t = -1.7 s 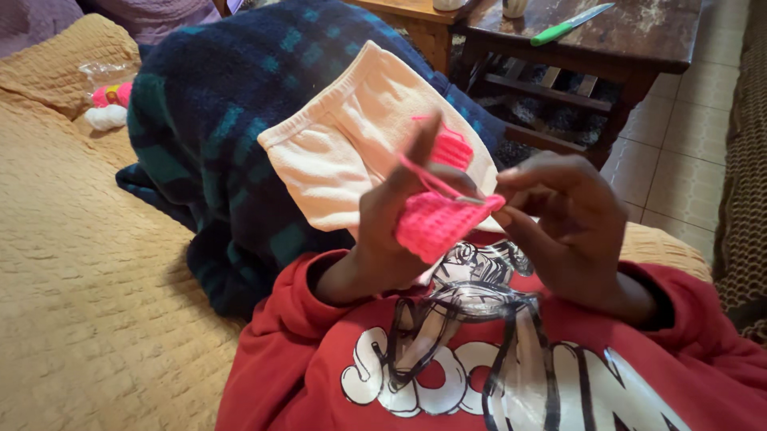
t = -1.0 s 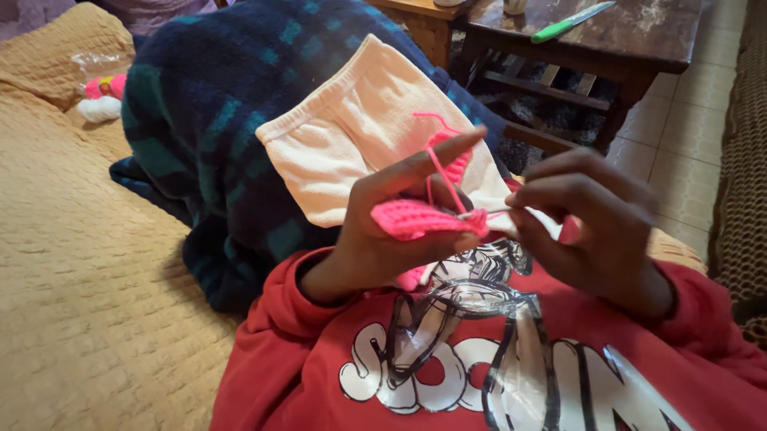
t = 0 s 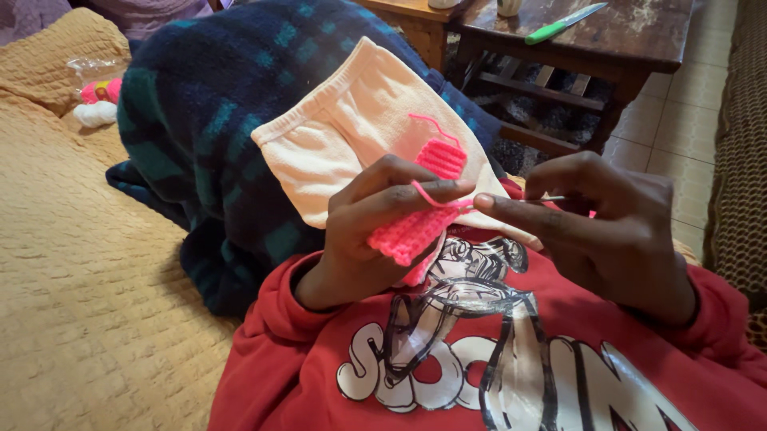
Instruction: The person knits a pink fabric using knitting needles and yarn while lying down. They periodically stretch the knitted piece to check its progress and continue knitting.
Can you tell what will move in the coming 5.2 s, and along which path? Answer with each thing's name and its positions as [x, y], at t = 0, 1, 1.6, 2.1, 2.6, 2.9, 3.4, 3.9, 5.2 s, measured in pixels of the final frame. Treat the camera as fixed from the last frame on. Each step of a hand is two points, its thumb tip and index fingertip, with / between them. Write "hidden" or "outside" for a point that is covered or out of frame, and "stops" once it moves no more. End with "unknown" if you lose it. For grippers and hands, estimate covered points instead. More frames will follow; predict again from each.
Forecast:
pink ribbed crochet strip: [416, 230] [426, 235] [401, 207] [417, 208] [414, 210] [416, 220] [459, 186] [415, 232] [420, 216]
metal crochet hook: [537, 200] hidden [500, 191] [491, 197] [481, 201] [525, 193] [485, 199] [494, 210] [530, 194]
left hand: [449, 219]/[458, 183] [452, 209]/[462, 173] [451, 211]/[432, 162] [458, 229]/[461, 141] [459, 221]/[451, 160] [447, 212]/[451, 166] [496, 246]/[502, 233] [448, 227]/[458, 190] [456, 217]/[439, 168]
right hand: [521, 210]/[489, 202] [505, 192]/[480, 182] [519, 197]/[552, 163] [494, 201]/[504, 183] [530, 197]/[511, 189] [535, 187]/[501, 194] [513, 214]/[514, 188] [516, 215]/[520, 199] [519, 212]/[498, 200]

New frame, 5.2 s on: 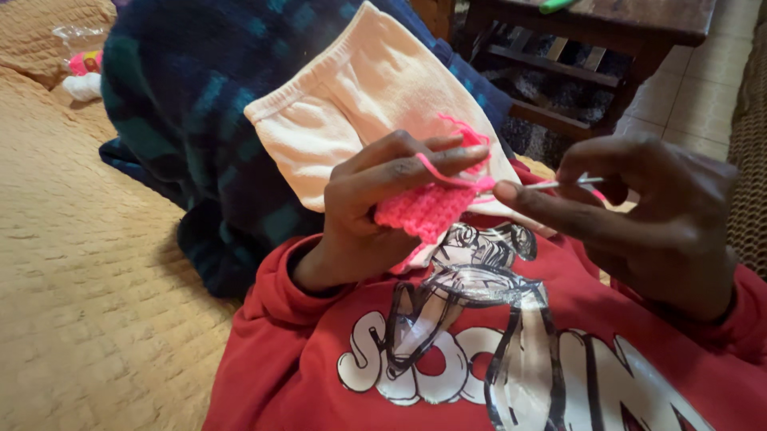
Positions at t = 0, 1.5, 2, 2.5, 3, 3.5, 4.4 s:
pink ribbed crochet strip: [425, 208] [462, 200] [435, 187] [436, 196] [450, 200] [445, 207] [438, 198]
metal crochet hook: [545, 184] [507, 175] [517, 191] [547, 181] [504, 183] [505, 184] [552, 179]
left hand: [465, 209]/[448, 156] [500, 182]/[479, 119] [466, 201]/[475, 154] [456, 202]/[456, 137] [482, 207]/[443, 104] [474, 222]/[469, 131] [463, 202]/[470, 149]
right hand: [532, 203]/[510, 191] [534, 194]/[544, 157] [535, 198]/[526, 174] [550, 190]/[512, 184] [531, 178]/[543, 157] [518, 180]/[525, 168] [536, 186]/[508, 178]

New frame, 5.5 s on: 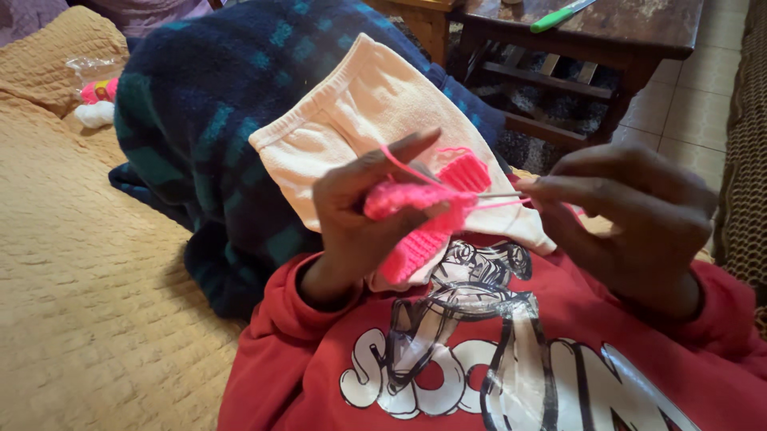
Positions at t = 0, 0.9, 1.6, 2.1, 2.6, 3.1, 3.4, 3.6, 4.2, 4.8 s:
pink ribbed crochet strip: [417, 201] [428, 222] [429, 215] [453, 214] [427, 212] [446, 220] [432, 226] [441, 217] [442, 210] [429, 206]
metal crochet hook: [501, 194] [491, 210] [535, 201] [516, 203] [498, 205] [489, 204] [506, 217] [473, 199] [523, 192] [503, 190]
left hand: [442, 209]/[426, 150] [456, 237]/[441, 136] [449, 224]/[450, 163] [450, 208]/[442, 164] [450, 214]/[436, 167] [464, 238]/[448, 123] [445, 216]/[450, 168] [459, 225]/[463, 181] [443, 203]/[438, 155] [456, 218]/[414, 127]
right hand: [538, 193]/[543, 180] [507, 207]/[514, 195] [535, 212]/[500, 200] [516, 188]/[484, 173] [533, 203]/[531, 188] [510, 203]/[519, 188] [527, 208]/[522, 194] [524, 203]/[500, 197] [522, 208]/[497, 200] [531, 199]/[555, 165]

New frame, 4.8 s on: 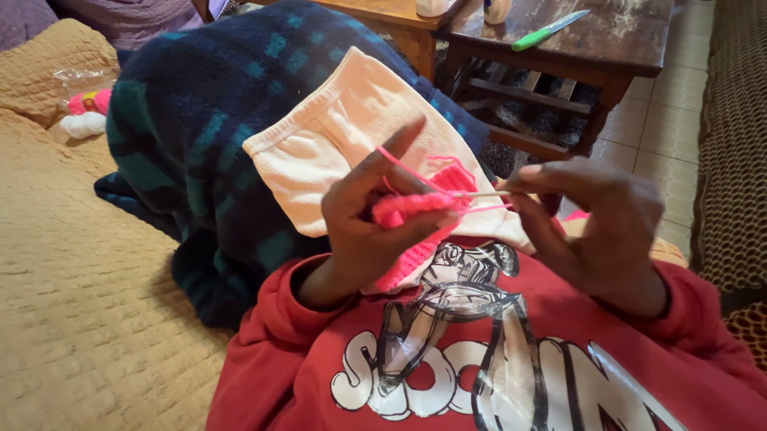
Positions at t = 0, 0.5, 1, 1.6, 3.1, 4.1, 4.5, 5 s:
pink ribbed crochet strip: [422, 208] [432, 216] [430, 219] [425, 225] [432, 220] [433, 270] [440, 250] [442, 239]
metal crochet hook: [491, 194] [477, 198] [474, 208] [491, 216] [499, 212] [496, 239] [524, 231] [522, 231]
left hand: [447, 220]/[407, 133] [455, 221]/[448, 187] [448, 229]/[439, 152] [439, 231]/[445, 184] [444, 222]/[433, 168] [439, 248]/[472, 189] [449, 259]/[444, 205] [455, 254]/[451, 217]
right hand: [517, 202]/[539, 170] [500, 197]/[516, 172] [505, 208]/[495, 194] [541, 221]/[517, 208] [529, 208]/[543, 182] [525, 229]/[526, 213] [538, 231]/[503, 231] [535, 249]/[494, 232]

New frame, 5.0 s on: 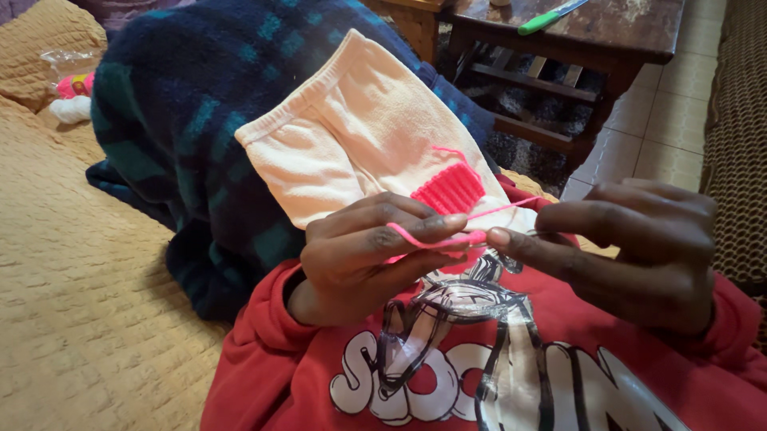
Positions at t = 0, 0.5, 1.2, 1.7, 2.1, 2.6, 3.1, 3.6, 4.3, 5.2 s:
pink ribbed crochet strip: [443, 242] [453, 211] [461, 211] [441, 273] [443, 272] [445, 248] [432, 224] [450, 191] [412, 209] [433, 235]
metal crochet hook: [530, 233] [510, 228] [487, 221] [505, 229] [503, 222] [494, 215] [532, 201] hidden hidden [506, 242]
left hand: [458, 258]/[454, 219] [468, 224]/[460, 205] [477, 236]/[480, 197] [454, 258]/[480, 173] [454, 248]/[492, 164] [461, 243]/[467, 204] [454, 227]/[450, 186] [449, 212]/[456, 189] [445, 273]/[445, 272] [462, 254]/[471, 176]
right hand: [543, 253]/[499, 235] [491, 226]/[502, 199] [504, 222]/[507, 212] [525, 221]/[535, 206] [513, 214]/[520, 196] [515, 219]/[503, 195] [524, 212]/[500, 201] [514, 204]/[493, 199] [484, 238]/[489, 235] [533, 241]/[528, 225]

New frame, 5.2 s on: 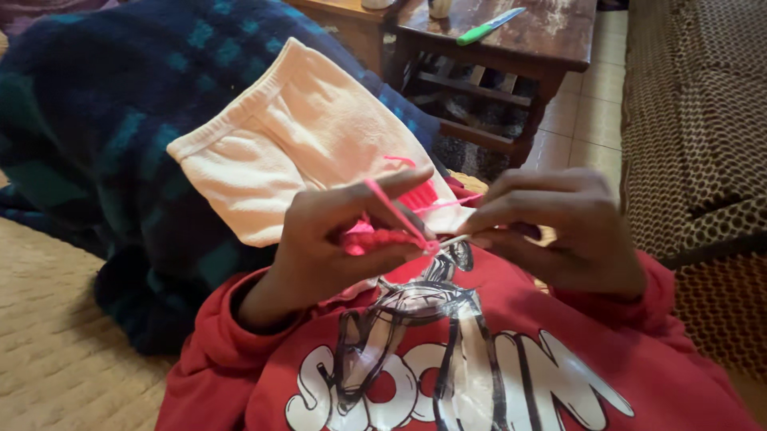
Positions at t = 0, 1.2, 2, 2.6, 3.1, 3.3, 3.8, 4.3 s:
pink ribbed crochet strip: [383, 239] [389, 222] [411, 244] [542, 109] [490, 65] [435, 76] [320, 91] [397, 62]
metal crochet hook: [453, 241] [433, 201] [447, 209] hidden hidden hidden hidden hidden
left hand: [413, 256]/[416, 180] [430, 214]/[422, 180] [423, 237]/[427, 141] [386, 194]/[410, 177] [297, 97]/[288, 92] [235, 101]/[208, 79] [210, 181]/[191, 162] [245, 122]/[209, 133]
right hand: [478, 238]/[471, 223] [456, 206]/[458, 201] [439, 237]/[438, 210] [673, 30]/[684, 24] [700, 27]/[703, 23] outside outside outside

